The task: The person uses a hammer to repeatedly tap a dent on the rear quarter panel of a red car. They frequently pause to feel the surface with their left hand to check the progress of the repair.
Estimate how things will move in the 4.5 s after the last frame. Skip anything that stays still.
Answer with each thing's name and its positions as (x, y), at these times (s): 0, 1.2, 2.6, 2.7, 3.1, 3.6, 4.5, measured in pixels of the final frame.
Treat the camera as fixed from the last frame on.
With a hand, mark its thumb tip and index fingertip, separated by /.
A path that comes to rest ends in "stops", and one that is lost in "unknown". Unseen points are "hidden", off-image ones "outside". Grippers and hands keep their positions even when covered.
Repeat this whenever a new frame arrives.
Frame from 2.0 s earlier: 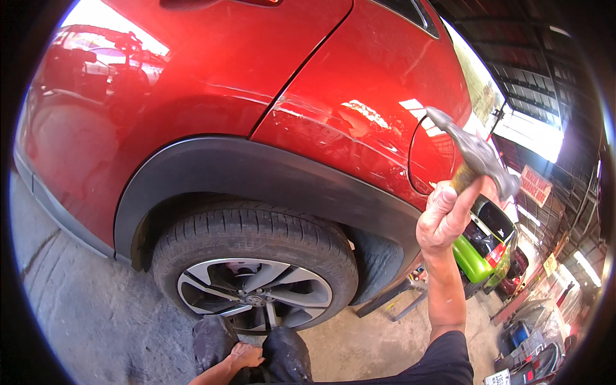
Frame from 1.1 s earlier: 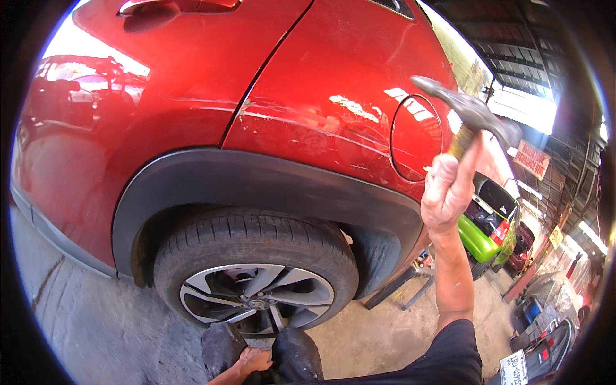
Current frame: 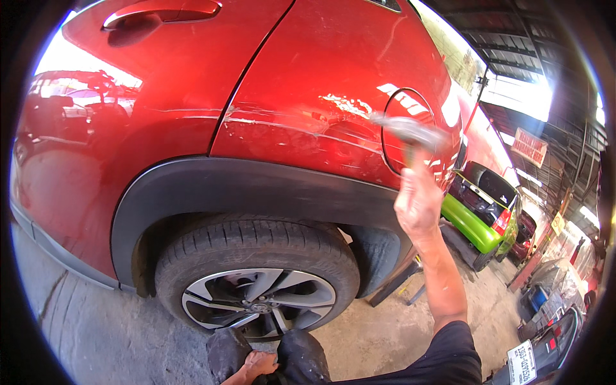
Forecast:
pick hammer with yellow handle: (413, 144) (432, 158) (442, 147) (454, 158) (436, 153) (455, 141) (413, 176)
right hand: (419, 172)/(438, 145) (421, 179)/(440, 154) (428, 176)/(446, 151) (434, 181)/(455, 158) (425, 175)/(444, 150) (434, 170)/(452, 144) (416, 202)/(428, 178)

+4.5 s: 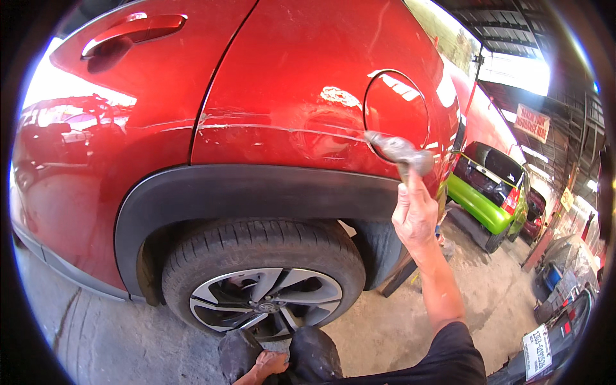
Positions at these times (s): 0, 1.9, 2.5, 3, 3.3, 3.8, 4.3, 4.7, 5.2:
pick hammer with yellow handle: (403, 162) (435, 214) (434, 206) (402, 199) (402, 202) (401, 226) (408, 214) (410, 229) (411, 206)
right hand: (410, 189)/(419, 162) (403, 217)/(418, 200) (405, 219)/(427, 202) (390, 217)/(409, 197) (392, 223)/(413, 206) (381, 228)/(389, 216) (392, 225)/(411, 210) (397, 229)/(412, 217) (394, 220)/(413, 206)

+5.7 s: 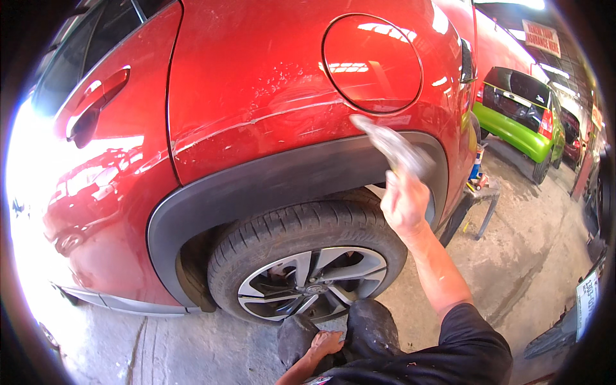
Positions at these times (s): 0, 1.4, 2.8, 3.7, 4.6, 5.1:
pick hammer with yellow handle: (398, 159) (336, 311) (341, 340) (342, 340) (341, 348) (333, 341)
left hand: (345, 343)/(340, 336) (286, 336)/(285, 333) (230, 112)/(183, 81) (263, 130)/(197, 91) (259, 175)/(185, 137) (278, 190)/(210, 152)
right hand: (396, 177)/(406, 157) (345, 326)/(344, 315) (347, 345)/(344, 345) (344, 340)/(341, 339) (337, 359)/(336, 354) (336, 350)/(336, 350)

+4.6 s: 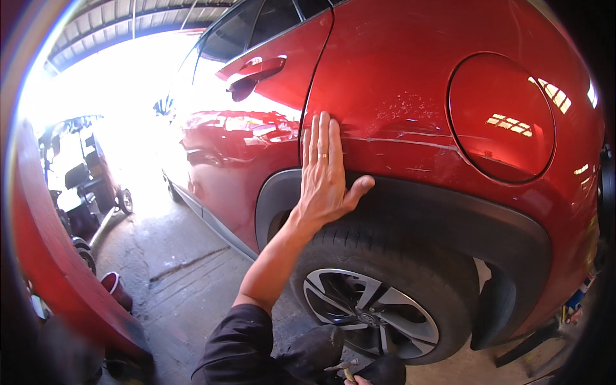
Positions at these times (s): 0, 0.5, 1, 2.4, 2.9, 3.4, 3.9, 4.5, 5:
pick hammer with yellow handle: (346, 372) (345, 360) (349, 358) (457, 110) (496, 81) (443, 111) (479, 59) (424, 25) (403, 71)
left hand: (383, 179)/(334, 114) (396, 204)/(353, 137) (391, 213)/(358, 151) (392, 194)/(371, 134) unknown
right hand: (334, 375)/(338, 372) (338, 367)/(338, 367) (346, 367)/(348, 365) (504, 160)/(457, 105) (504, 139)/(463, 84) (500, 150)/(444, 98) (495, 130)/(439, 66) (469, 86)/(404, 24) (464, 96)/(412, 42)

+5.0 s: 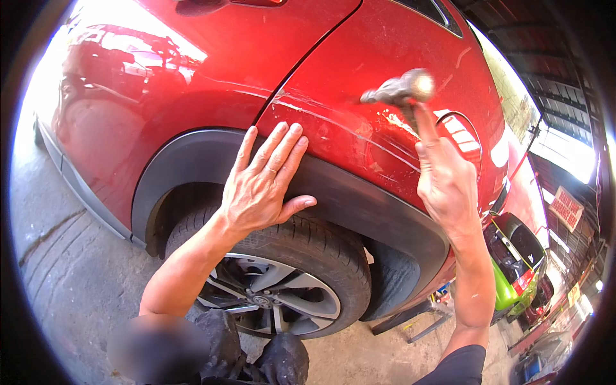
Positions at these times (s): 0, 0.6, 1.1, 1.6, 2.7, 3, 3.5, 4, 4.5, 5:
pick hammer with yellow handle: (406, 101) (385, 79) (394, 54) (405, 61) (395, 97) (379, 91) (401, 94) (469, 75) (457, 93) (440, 90)
right hand: (439, 143)/(446, 100) (418, 129)/(413, 78) (396, 115)/(393, 62) (405, 118)/(403, 67) (419, 139)/(418, 94) (412, 140)/(405, 85) (417, 138)/(410, 96) (457, 124)/(477, 80) (461, 142)/(470, 103) (453, 139)/(460, 97)

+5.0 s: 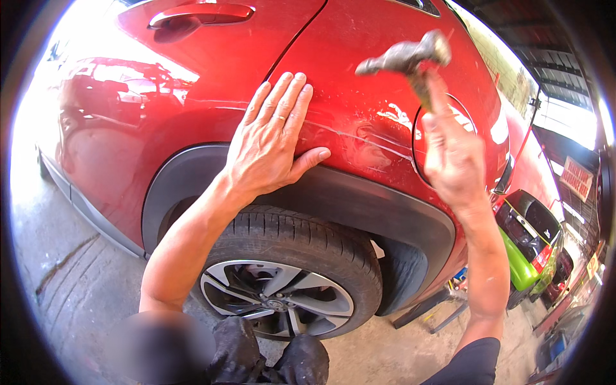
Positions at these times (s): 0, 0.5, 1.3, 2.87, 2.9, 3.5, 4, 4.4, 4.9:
pick hammer with yellow handle: (415, 73) (396, 73) (418, 75) (420, 118) (431, 113) (430, 91) (435, 130) (461, 143) (450, 261)
right hand: (437, 121)/(435, 76) (418, 115)/(415, 73) (432, 122)/(430, 79) (435, 161)/(433, 123) (439, 156)/(444, 117) (439, 142)/(442, 96) (440, 160)/(445, 124) (458, 172)/(476, 143) (444, 275)/(452, 256)

